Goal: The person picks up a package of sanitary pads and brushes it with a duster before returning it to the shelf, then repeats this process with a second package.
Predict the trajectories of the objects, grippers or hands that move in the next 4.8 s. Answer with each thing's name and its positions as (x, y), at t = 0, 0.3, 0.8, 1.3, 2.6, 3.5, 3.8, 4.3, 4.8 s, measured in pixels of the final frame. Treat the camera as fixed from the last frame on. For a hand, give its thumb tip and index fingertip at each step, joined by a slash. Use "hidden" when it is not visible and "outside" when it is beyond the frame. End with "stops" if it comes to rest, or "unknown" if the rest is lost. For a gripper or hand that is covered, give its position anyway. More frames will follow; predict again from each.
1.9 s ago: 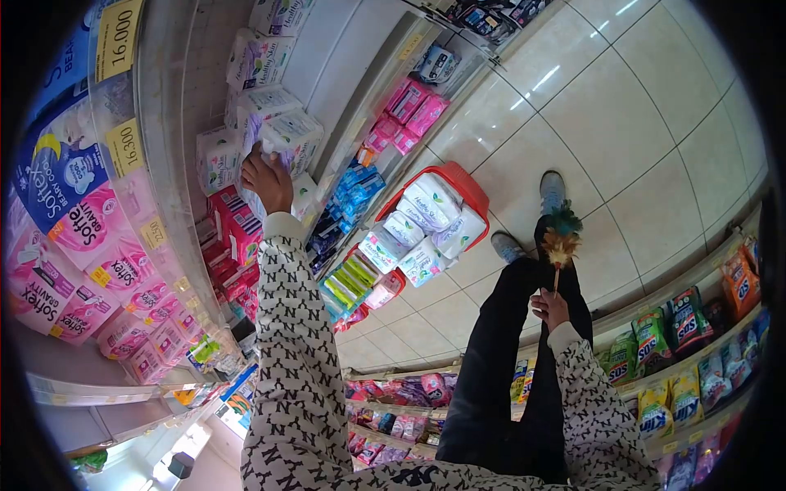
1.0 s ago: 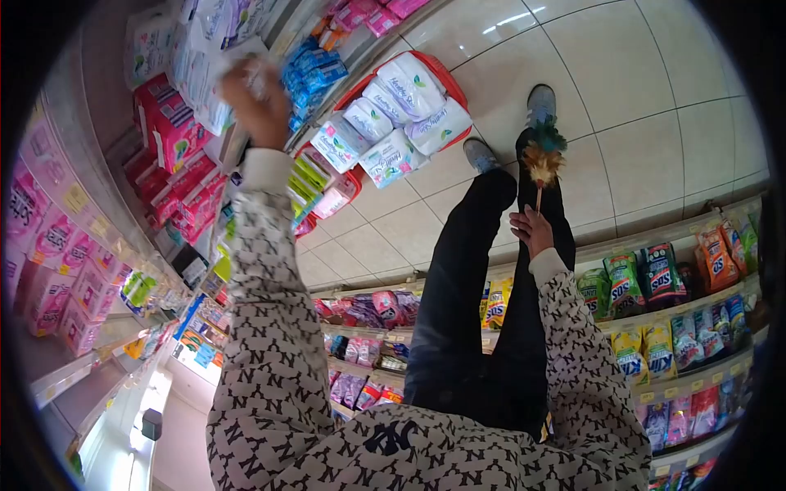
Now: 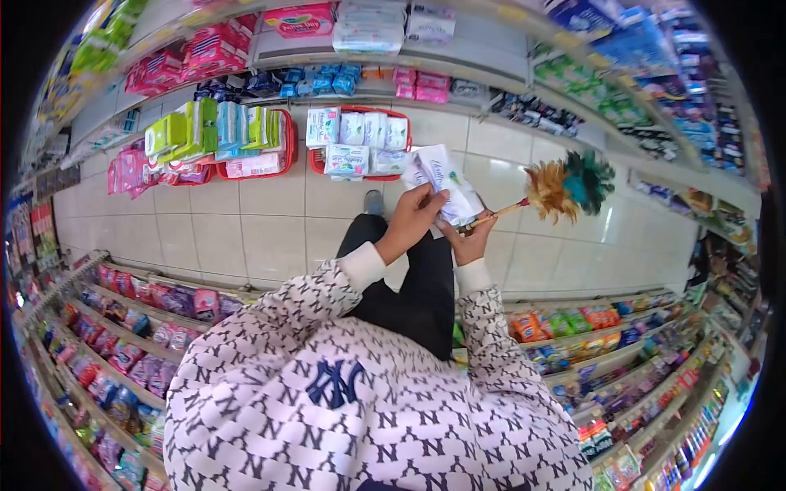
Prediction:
feather duster: (553, 191) (542, 168) (522, 122) (504, 140) (332, 182) (363, 146) (360, 118) (385, 120) (409, 122)
white and purple sanitary pad pack: (445, 187) (419, 194) (380, 217) (374, 212) (294, 206) (332, 215) (362, 188) (422, 184) (346, 179)
left hand: (447, 196)/(436, 210) (327, 193)/(325, 159) (305, 230)/(314, 185) (313, 216)/(315, 176) (307, 225)/(230, 189) (314, 230)/(319, 195) (336, 198)/(366, 167) (394, 199)/(410, 153) (317, 201)/(289, 167)
right hand: (441, 225)/(478, 203) (464, 217)/(465, 186) (428, 188)/(432, 178) (393, 207)/(416, 186) (410, 228)/(421, 233) (419, 189)/(436, 208) (429, 154)/(450, 180) (490, 140)/(524, 141) (445, 180)/(442, 181)

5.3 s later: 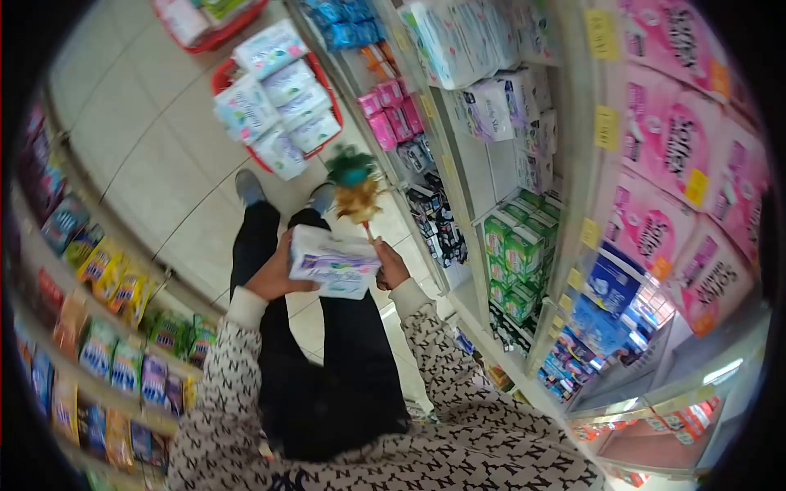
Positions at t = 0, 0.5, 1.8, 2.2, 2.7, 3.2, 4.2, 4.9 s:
feather duster: (356, 196) (348, 185) (355, 178) (357, 180) (358, 182) (353, 183) (346, 181) (352, 179)
white and purple sanitary pad pack: (334, 261) (353, 233) (373, 220) (374, 221) (374, 221) (371, 223) (369, 220) (379, 213)
white and purple night pad pack: (490, 108) (490, 108) (490, 108) (490, 108) (490, 108) (490, 108) (505, 164) (514, 175)
left hand: (314, 290)/(300, 224) (329, 235)/(341, 214) (359, 224)/(365, 205) (361, 226)/(365, 205) (363, 226)/(366, 207) (359, 227)/(362, 203) (356, 225)/(359, 198) (362, 225)/(367, 199)
right hand: (376, 241)/(365, 242) (401, 222)/(401, 212) (540, 176)/(543, 178) (516, 184)/(531, 186) (489, 170)/(515, 176) (508, 151)/(535, 159) (483, 172)/(521, 170) (384, 226)/(401, 192)

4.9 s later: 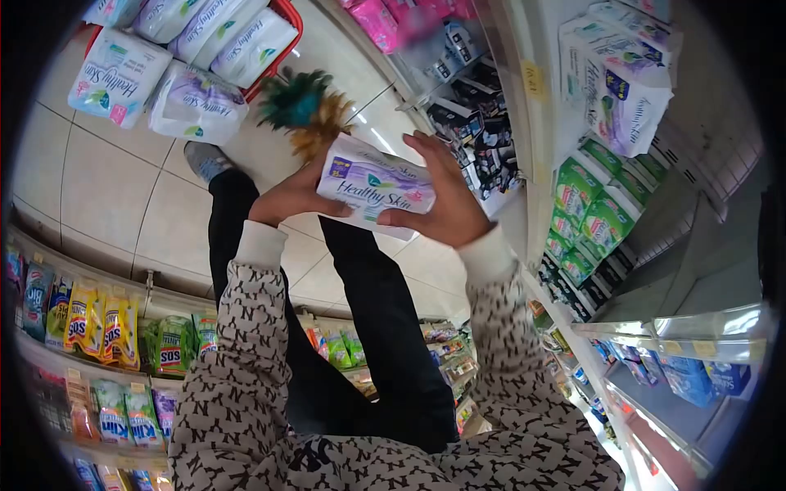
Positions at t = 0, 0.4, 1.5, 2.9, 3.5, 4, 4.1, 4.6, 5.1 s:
feather duster: (316, 123) (322, 122) (325, 126) (384, 252) (488, 479) (531, 464) (528, 446) outside hidden
white and purple sanitary pad pack: (377, 188) (487, 211) hidden hidden hidden hidden hidden hidden hidden
white and blue sanitary pad pack: (118, 77) (118, 77) (118, 77) (207, 63) (384, 470) (468, 484) (474, 488) outside hidden
left hand: (346, 215)/(354, 153) (348, 166)/(343, 135) (334, 154)/(335, 150) (170, 66)/(228, 19) outside outside outside unknown
right hand: (389, 220)/(419, 142) (493, 255)/(518, 192) (606, 114)/(651, 112) (370, 288)/(366, 292) outside/(437, 480) (486, 481)/(486, 468) (492, 462)/(488, 449) outside outside

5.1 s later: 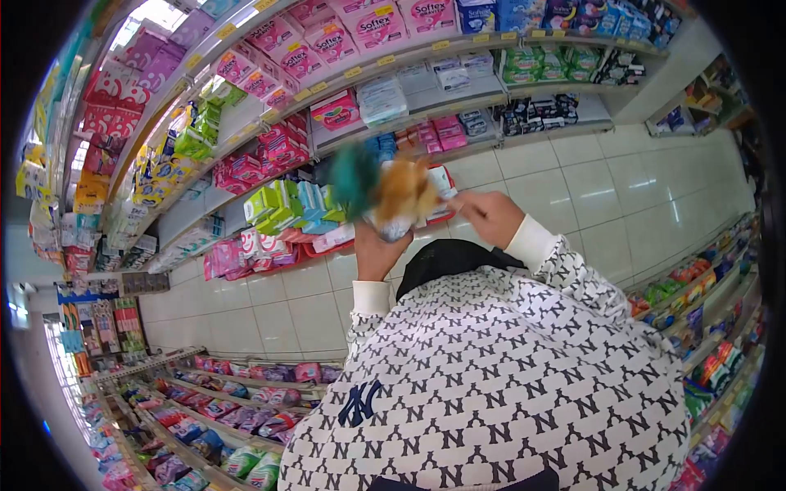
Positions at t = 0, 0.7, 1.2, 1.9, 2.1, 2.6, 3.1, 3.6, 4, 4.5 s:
feather duster: (399, 190) (428, 168) (393, 199) (427, 157) (412, 196) (453, 135) (428, 166) (419, 173) (479, 137) (476, 107)
white and blue sanitary pad pack: (393, 215) (413, 229) (420, 229) (389, 215) (379, 222) (388, 209) (385, 225) (389, 235) (406, 193) (417, 196)
left hand: (409, 230)/(370, 199) (406, 257)/(393, 215) (409, 255)/(406, 212) (374, 227)/(370, 209) (370, 228)/(365, 208) (357, 215)/(379, 192) (344, 225)/(375, 198) (346, 232)/(371, 208) (389, 206)/(376, 194) (386, 203)/(409, 194)
right hand: (459, 207)/(455, 206) (474, 190)/(468, 194) (443, 189)/(444, 190) (470, 184)/(472, 186) (462, 209)/(465, 208) (485, 180)/(480, 182) (472, 203)/(466, 216) (466, 199)/(466, 205) (432, 197)/(435, 188) (489, 162)/(495, 164)

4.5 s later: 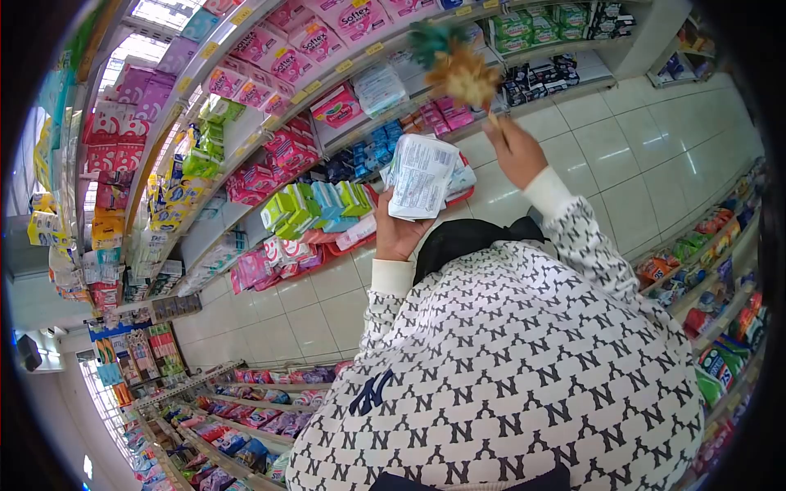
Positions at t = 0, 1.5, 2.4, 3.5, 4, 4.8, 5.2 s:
feather duster: (462, 76) (525, 51) (535, 209) (522, 228) (522, 231) (527, 222) (530, 168)
white and blue sanitary pad pack: (420, 177) (515, 105) (417, 66) (411, 57) hidden hidden hidden
left hand: (391, 188)/(413, 176) (517, 119)/(474, 85) (421, 67)/(401, 61) (421, 74)/(420, 66) (413, 74)/(413, 71) (456, 186)/(458, 164) (481, 174)/(446, 157)
right hand: (485, 129)/(493, 131) (538, 98)/(526, 94) (524, 235)/(548, 233) (509, 248)/(530, 250) (509, 252)/(530, 253) (515, 246)/(537, 243) (522, 204)/(538, 202)

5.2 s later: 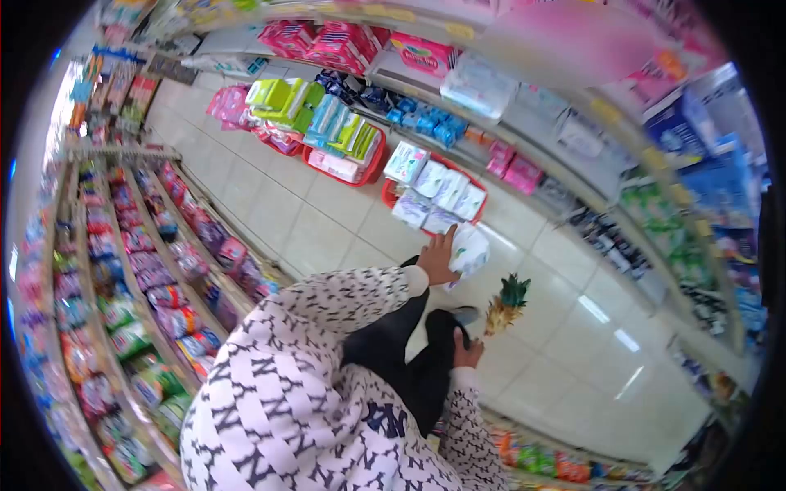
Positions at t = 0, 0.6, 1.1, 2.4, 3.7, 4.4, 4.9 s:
feather duster: (501, 313) (591, 288) (623, 213) (313, 240) (421, 171) (389, 191) (487, 163)
white and purple sanitary pad pack: (467, 252) (487, 316) (334, 218) (297, 205) (258, 236) (337, 228) (343, 224)
left hand: (457, 276)/(451, 225) (393, 293)/(439, 273) (298, 231)/(337, 207) (301, 258)/(269, 190) (296, 264)/(190, 247) (303, 213)/(348, 203) (283, 205)/(342, 193)
right hand: (456, 330)/(470, 339) (515, 361)/(500, 314) (592, 315)/(585, 305) (359, 289)/(368, 274) (455, 237)/(460, 232) (330, 289)/(382, 232) (412, 277)/(435, 259)

